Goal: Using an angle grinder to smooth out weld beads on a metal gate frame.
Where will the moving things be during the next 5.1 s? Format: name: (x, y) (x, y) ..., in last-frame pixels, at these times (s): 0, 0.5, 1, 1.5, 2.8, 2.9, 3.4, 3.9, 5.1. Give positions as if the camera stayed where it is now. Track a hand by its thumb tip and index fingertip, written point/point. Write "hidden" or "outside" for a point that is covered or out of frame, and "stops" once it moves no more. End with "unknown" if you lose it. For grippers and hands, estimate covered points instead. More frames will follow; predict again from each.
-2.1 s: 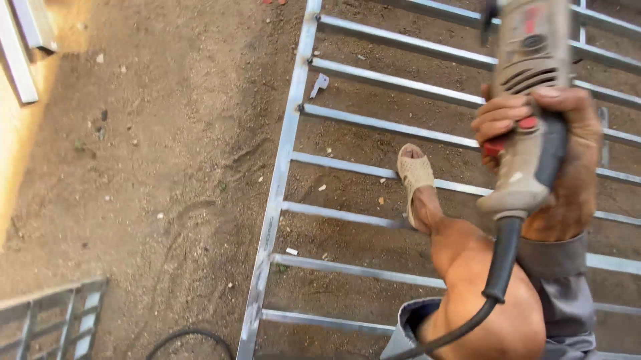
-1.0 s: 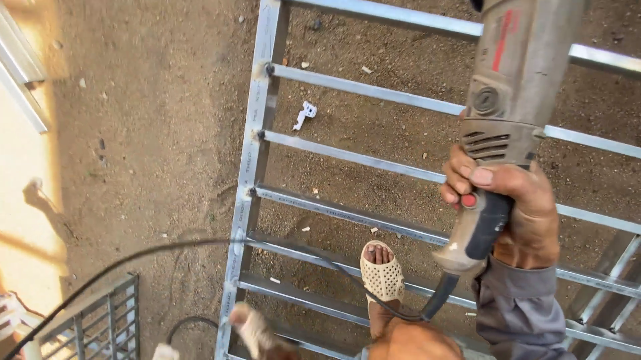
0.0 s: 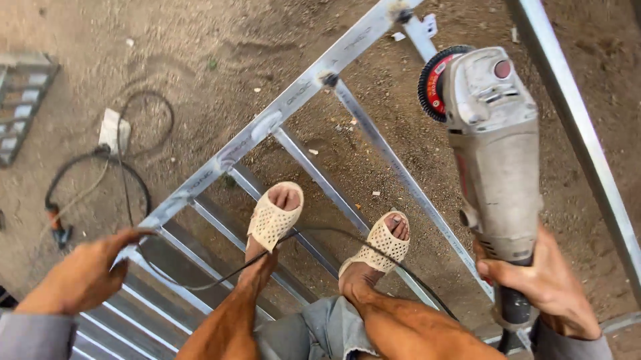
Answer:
grey corded angle grinder: (496, 175) (404, 148) (398, 106) (394, 104) (394, 103) (394, 99) (396, 96) (395, 99) (394, 102)
left hand: (124, 265)/(153, 231) (403, 196)/(422, 148) (416, 144)/(402, 112) (409, 132)/(404, 116) (387, 134)/(414, 118) (385, 131)/(414, 115) (407, 127)/(408, 107) (408, 129)/(410, 108) (400, 133)/(410, 112)
right hand: (476, 267)/(483, 248) (383, 252)/(399, 248) (401, 190)/(440, 169) (397, 173)/(441, 160) (397, 175)/(453, 147) (394, 174)/(453, 146) (396, 170)/(453, 153) (394, 172)/(448, 158) (394, 169)/(444, 159)

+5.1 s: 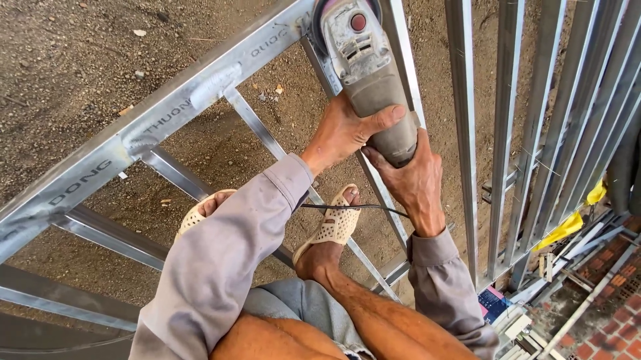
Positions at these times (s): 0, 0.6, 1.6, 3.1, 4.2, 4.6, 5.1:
grey corded angle grinder: (371, 80) (367, 79) (364, 82) (352, 70) (378, 91) (369, 88) (368, 89)
left hand: (409, 112)/(388, 91) (408, 113)/(388, 89) (404, 119)/(384, 93) (390, 105)/(360, 86) (415, 126)/(387, 90) (409, 127)/(383, 82) (408, 129)/(386, 83)
right hand: (362, 147)/(402, 136) (361, 150)/(403, 135) (366, 152)/(407, 136) (347, 149)/(386, 134) (377, 153)/(418, 133) (376, 147)/(418, 123) (374, 152)/(418, 126)

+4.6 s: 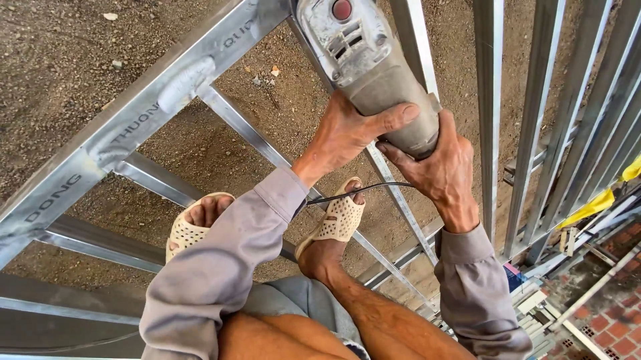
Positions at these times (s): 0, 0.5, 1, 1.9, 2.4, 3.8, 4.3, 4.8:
grey corded angle grinder: (373, 72) (371, 74) (371, 71) (489, 1) (460, 7) (467, 12) (466, 9) (463, 15)
left hand: (418, 122)/(389, 64) (416, 125)/(393, 66) (416, 122)/(391, 64) (528, 47)/(491, 3) (505, 40)/(483, 19) (511, 41)/(483, 4) (507, 40)/(478, 5) (502, 43)/(472, 7)
right hand: (380, 141)/(430, 111) (378, 146)/(430, 115) (373, 146)/(426, 116) (458, 89)/(489, 81) (442, 93)/(491, 54) (440, 98)/(487, 86) stops

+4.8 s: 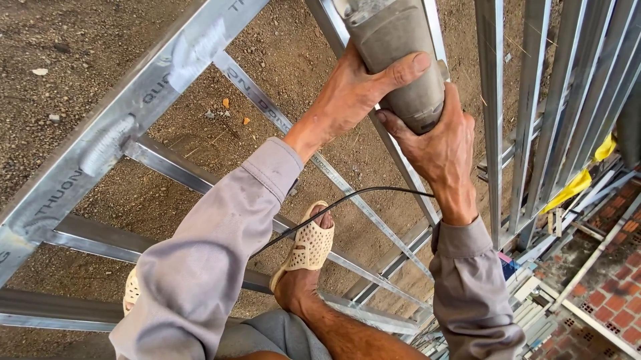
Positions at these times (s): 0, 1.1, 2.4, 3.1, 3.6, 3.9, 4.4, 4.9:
grey corded angle grinder: (391, 35) (389, 36) (385, 36) (383, 34) (390, 39) (395, 28) stops
left hand: (419, 66)/(399, 26) (418, 75)/(407, 37) (414, 74)/(414, 40) (414, 72)/(417, 42) (418, 71)/(414, 39) (420, 68)/(419, 38) (415, 63)/(412, 27) (419, 67)/(415, 36)

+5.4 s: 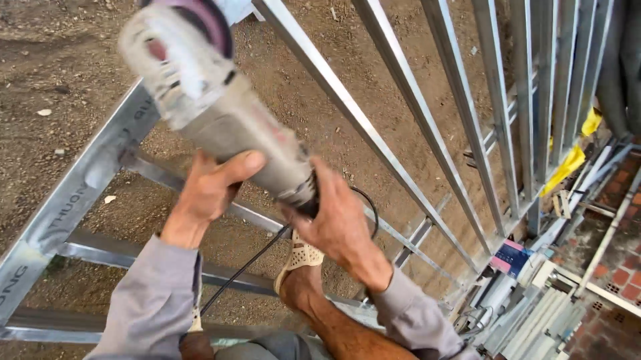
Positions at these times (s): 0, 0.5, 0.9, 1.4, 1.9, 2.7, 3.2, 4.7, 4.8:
grey corded angle grinder: (220, 115) (116, 171) (27, 192) outside outside outside outside outside outside
left hand: (262, 160)/(266, 119) (144, 245)/(180, 161) (73, 252)/(92, 155) (371, 51)/(347, 27) outside outside outside outside outside
right hand: (278, 209)/(305, 156) (269, 281)/(280, 217) (251, 253)/(234, 192) (365, 132)/(346, 101) (434, 79)/(423, 62) (390, 57)/(416, 62) (391, 55)/(418, 48) (406, 49)/(439, 33) (407, 52)/(439, 33)

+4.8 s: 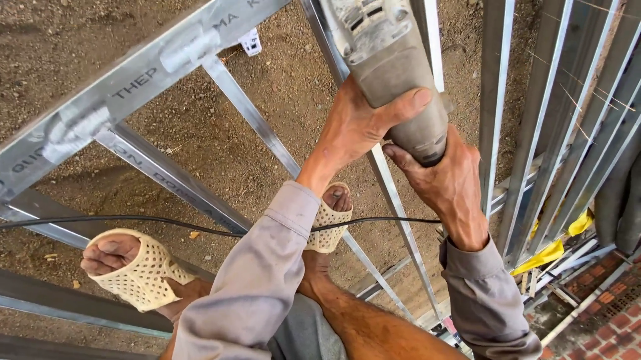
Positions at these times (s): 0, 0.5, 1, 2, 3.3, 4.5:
grey corded angle grinder: (389, 65) (390, 60) (396, 60) (395, 58) (394, 57) (400, 54)
left hand: (423, 101)/(409, 58) (423, 99)/(408, 53) (423, 98)/(417, 60) (422, 97)/(417, 57) (424, 94)/(419, 55) (441, 100)/(423, 53)
right hand: (386, 153)/(429, 140) (386, 149)/(429, 132) (388, 149)/(430, 132) (388, 146)/(434, 128) (394, 147)/(440, 128) (400, 139)/(447, 131)

